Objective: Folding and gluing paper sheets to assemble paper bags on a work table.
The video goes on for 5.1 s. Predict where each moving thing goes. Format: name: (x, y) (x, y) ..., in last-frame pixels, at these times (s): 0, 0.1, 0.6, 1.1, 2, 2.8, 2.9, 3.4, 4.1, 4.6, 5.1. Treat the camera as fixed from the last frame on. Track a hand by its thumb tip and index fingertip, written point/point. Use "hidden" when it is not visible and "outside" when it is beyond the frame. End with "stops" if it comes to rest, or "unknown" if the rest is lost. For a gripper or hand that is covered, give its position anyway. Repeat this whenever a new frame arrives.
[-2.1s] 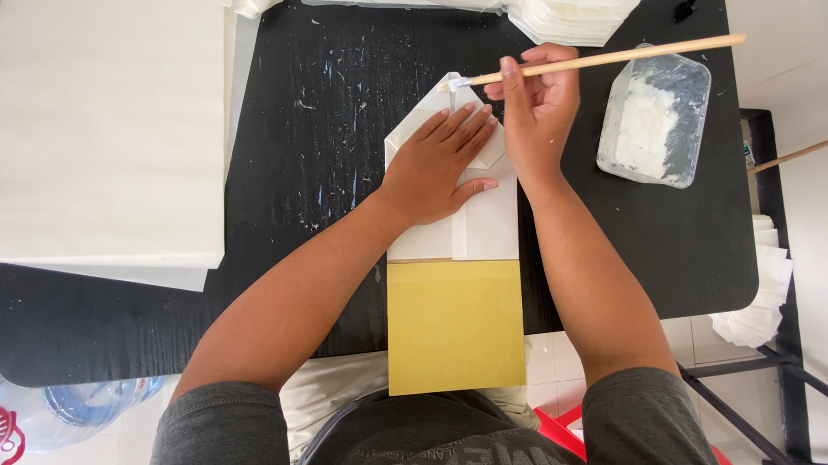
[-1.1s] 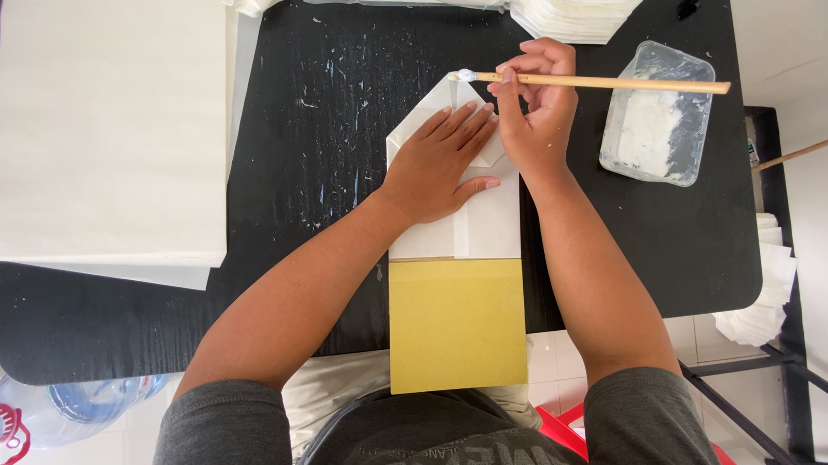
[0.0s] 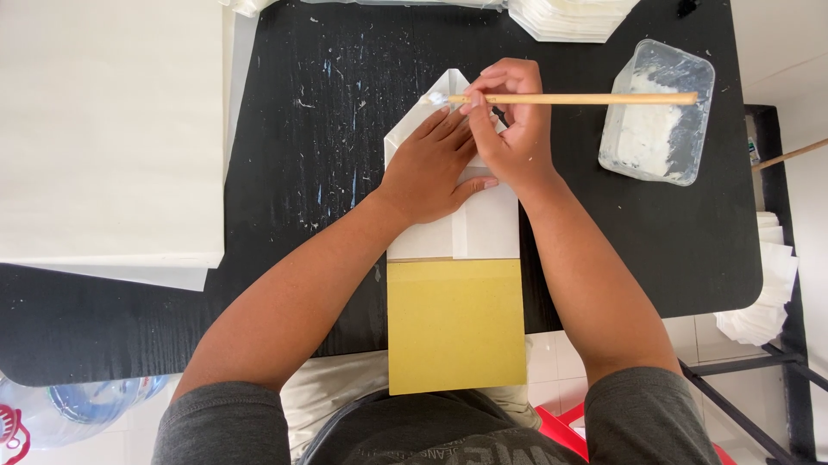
wooden glue brush: (560, 98) (566, 97) (582, 108) (577, 107) (611, 84) (616, 70) (627, 65) (628, 60) (630, 77) (627, 69) (622, 63)
left hand: (498, 180)/(493, 125) (497, 182)/(495, 123) (497, 182)/(494, 118) (496, 183)/(495, 119) (485, 166)/(488, 130) stops
right hand: (472, 93)/(481, 81) (483, 85)/(489, 76) (500, 85)/(518, 63) (494, 88)/(506, 68) (521, 86)/(536, 63) (523, 74)/(540, 50) (533, 79)/(548, 53) (533, 83)/(545, 56) (534, 92)/(547, 59) (532, 91)/(545, 59) (531, 75)/(539, 48)

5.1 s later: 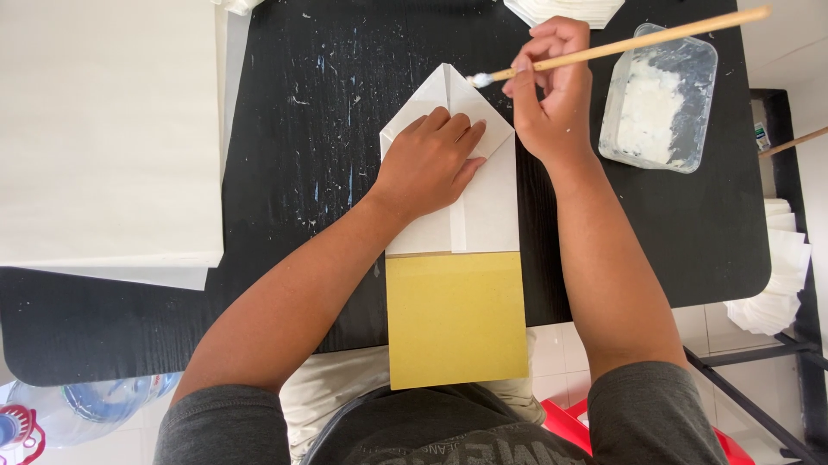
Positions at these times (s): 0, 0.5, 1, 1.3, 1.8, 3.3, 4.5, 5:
wooden glue brush: (617, 48) (609, 51) (604, 55) (632, 45) (739, 49) hidden (613, 63) (624, 85)
right hand: (525, 64)/(532, 36) (517, 68)/(523, 42) (511, 60)/(524, 40) (543, 69)/(550, 46) (790, 24)/outside (764, 31)/(780, 10) (526, 62)/(535, 59) (526, 74)/(530, 61)

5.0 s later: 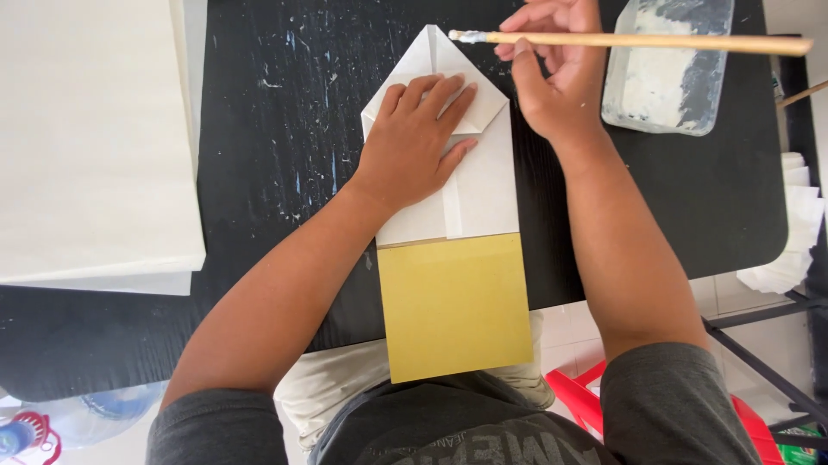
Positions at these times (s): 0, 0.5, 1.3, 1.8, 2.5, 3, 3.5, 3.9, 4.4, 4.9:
wooden glue brush: (627, 40) (644, 31) (617, 6) (573, 16) (587, 10) (632, 22) (673, 12) (745, 51) (685, 56) (683, 50)
left hand: (473, 140)/(468, 88) (474, 140)/(467, 88) (473, 142)/(467, 90) (476, 144)/(467, 93) (476, 140)/(462, 83) (474, 140)/(462, 83) (477, 143)/(472, 70) (470, 142)/(469, 72) (468, 133)/(467, 70) (411, 81)/(386, 10)
right hand: (515, 34)/(518, 18) (520, 29)/(532, 4) (533, 25)/(540, 5) (470, 28)/(479, 17) (482, 20)/(492, 0) (523, 10)/outside outside outside (674, 24)/outside outside

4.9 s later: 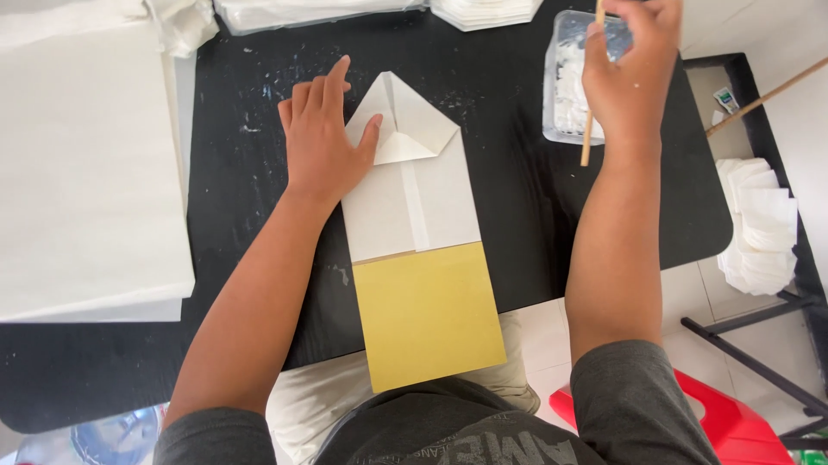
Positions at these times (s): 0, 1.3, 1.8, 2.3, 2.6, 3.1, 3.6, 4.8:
yellow cardboard template: (428, 315) (428, 315) (428, 315) (428, 315) (428, 315) (427, 299) stops
left hand: (376, 118)/(349, 63) (392, 156)/(389, 89) (402, 171)/(395, 129) (400, 164)/(391, 148) (402, 162)/(386, 138) (386, 144)/(358, 106) (376, 142)/(372, 120) (374, 142)/(377, 131)
right hand: (595, 26)/(596, 9) (426, 125)/(415, 110) (428, 136)/(408, 131) (419, 146)/(403, 141) (416, 168)/(403, 117) (416, 144)/(410, 117) (416, 142)/(394, 121) (413, 144)/(403, 132)

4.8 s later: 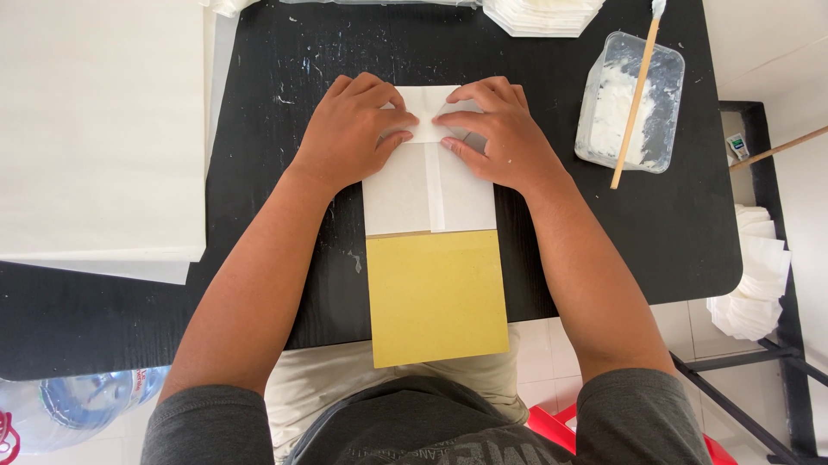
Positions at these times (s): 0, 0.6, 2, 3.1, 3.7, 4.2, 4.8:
left hand: (407, 132)/(412, 121) (410, 136)/(387, 100) (406, 135)/(387, 90) (407, 135)/(386, 99) (395, 88)/(405, 74) (370, 66)/(450, 84) (418, 108)/(464, 104)
right hand: (446, 140)/(438, 126) (446, 141)/(455, 105) (449, 140)/(457, 88) (448, 140)/(451, 96) (452, 125)/(455, 98) (468, 100)/(470, 86) (466, 106)/(464, 105)

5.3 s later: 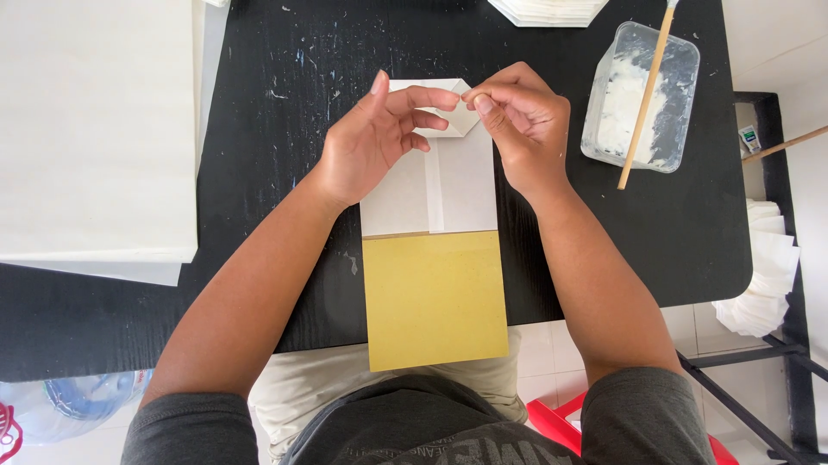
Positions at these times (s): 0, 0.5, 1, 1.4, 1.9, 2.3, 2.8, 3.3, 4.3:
white paper bag: (427, 158) (427, 158) (427, 158) (427, 157) (424, 156) (423, 156) (422, 149) (427, 173) (511, 50)
yellow cardboard template: (433, 300) (433, 300) (433, 300) (433, 300) (433, 300) (433, 300) (432, 295) (422, 327) (297, 105)
left hand: (380, 76)/(452, 100) (432, 121)/(464, 113) (403, 91)/(434, 87) (429, 151)/(427, 101) (407, 130)/(401, 112) (401, 154)/(378, 88) (384, 121)/(379, 51) (401, 81)/(394, 59) (392, 128)/(376, 61)
right hand: (475, 98)/(463, 100) (462, 108)/(457, 111) (466, 101)/(462, 102) (439, 135)/(428, 102) (440, 138)/(430, 110) (442, 140)/(453, 85) (451, 115)/(452, 72) (463, 102)/(474, 56) (614, 48)/(620, 23)

